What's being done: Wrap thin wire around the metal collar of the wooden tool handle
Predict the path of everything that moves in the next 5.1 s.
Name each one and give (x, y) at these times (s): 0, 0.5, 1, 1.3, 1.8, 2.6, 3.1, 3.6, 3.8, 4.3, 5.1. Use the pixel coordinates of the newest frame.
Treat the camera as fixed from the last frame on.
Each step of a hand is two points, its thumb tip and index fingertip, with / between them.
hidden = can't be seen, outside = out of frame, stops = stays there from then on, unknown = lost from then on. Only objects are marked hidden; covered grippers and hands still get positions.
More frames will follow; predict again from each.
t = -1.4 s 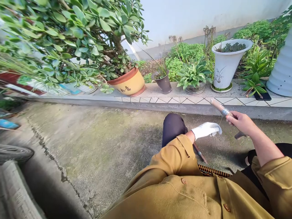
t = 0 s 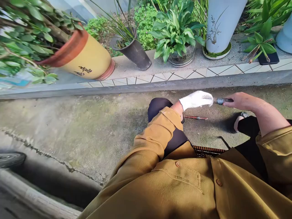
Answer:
wooden tool handle with metal collar: (226, 101) (237, 83) (225, 116) (235, 86) (227, 108) (224, 115) (235, 87) (231, 95) (240, 81) (229, 106) (229, 112)
reddish wire spool stick: (195, 117) (196, 115) (193, 117) (195, 122) (196, 123) (192, 116) (196, 121) (196, 113) (193, 114) (193, 113) (202, 124)
thin silver wire: (217, 100) (221, 88) (216, 113) (220, 92) (219, 105) (216, 113) (222, 97) (223, 92) (222, 89) (217, 99) (218, 109)
left hand: (212, 104)/(211, 106) (216, 100)/(215, 104) (213, 106)/(213, 107) (214, 104)/(213, 107) (214, 103)/(213, 104) (215, 110)/(213, 111) (218, 109)/(217, 112) (213, 95)/(212, 98) (216, 99)/(215, 103) (215, 92)/(213, 96) (217, 103)/(214, 105)
right hand: (222, 103)/(225, 104) (231, 79)/(233, 86) (226, 121)/(227, 122) (228, 85)/(232, 90) (226, 112)/(227, 114) (223, 122)/(226, 121) (226, 88)/(229, 91) (227, 98)/(226, 101) (232, 80)/(235, 84) (226, 110)/(226, 111) (228, 117)/(229, 117)

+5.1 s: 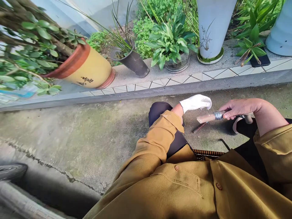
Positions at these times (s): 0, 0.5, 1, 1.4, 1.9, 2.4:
wooden tool handle with metal collar: (224, 114) (227, 93) (223, 102) (227, 94) (228, 89) (221, 117)
reddish wire spool stick: (199, 127) (203, 124) (203, 124) (204, 123) (205, 123) (207, 126)
thin silver wire: (214, 111) (218, 98) (216, 101) (218, 98) (215, 93) (215, 115)
left hand: (213, 106)/(210, 108) (214, 110)/(213, 113) (212, 101)/(210, 104) (213, 109)/(211, 111) (214, 103)/(211, 107) (214, 111)/(213, 111)
right hand: (224, 119)/(225, 119) (223, 97)/(227, 97) (220, 108)/(221, 109) (224, 99)/(227, 99) (223, 89)/(226, 95) (221, 121)/(223, 121)

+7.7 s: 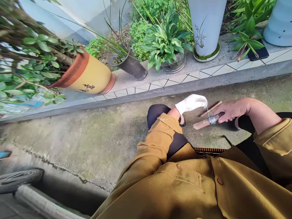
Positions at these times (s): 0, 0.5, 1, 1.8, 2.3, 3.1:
wooden tool handle with metal collar: hidden (223, 91) (222, 98) (219, 110) (221, 94) (222, 94)
reddish wire spool stick: (210, 109) (211, 107) (208, 107) (205, 103) (199, 109) (198, 110)
thin silver wire: (209, 113) (215, 96) (210, 97) (210, 106) (212, 93) (212, 93)
left hand: (209, 106)/(206, 106) (212, 107)/(211, 111) (210, 102)/(208, 104) (207, 101)/(205, 104) (208, 101)/(205, 108) (208, 99)/(206, 103)

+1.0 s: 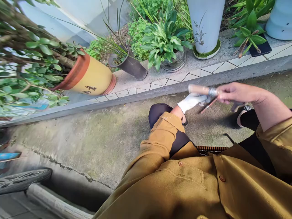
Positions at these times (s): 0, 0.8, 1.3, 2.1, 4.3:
wooden tool handle with metal collar: (223, 96) (220, 108) (222, 92) (223, 91) (225, 94)
reddish wire spool stick: (209, 105) (205, 102) (200, 108) (199, 108) (190, 116)
thin silver wire: (211, 96) (211, 104) (213, 91) (212, 91) (213, 94)

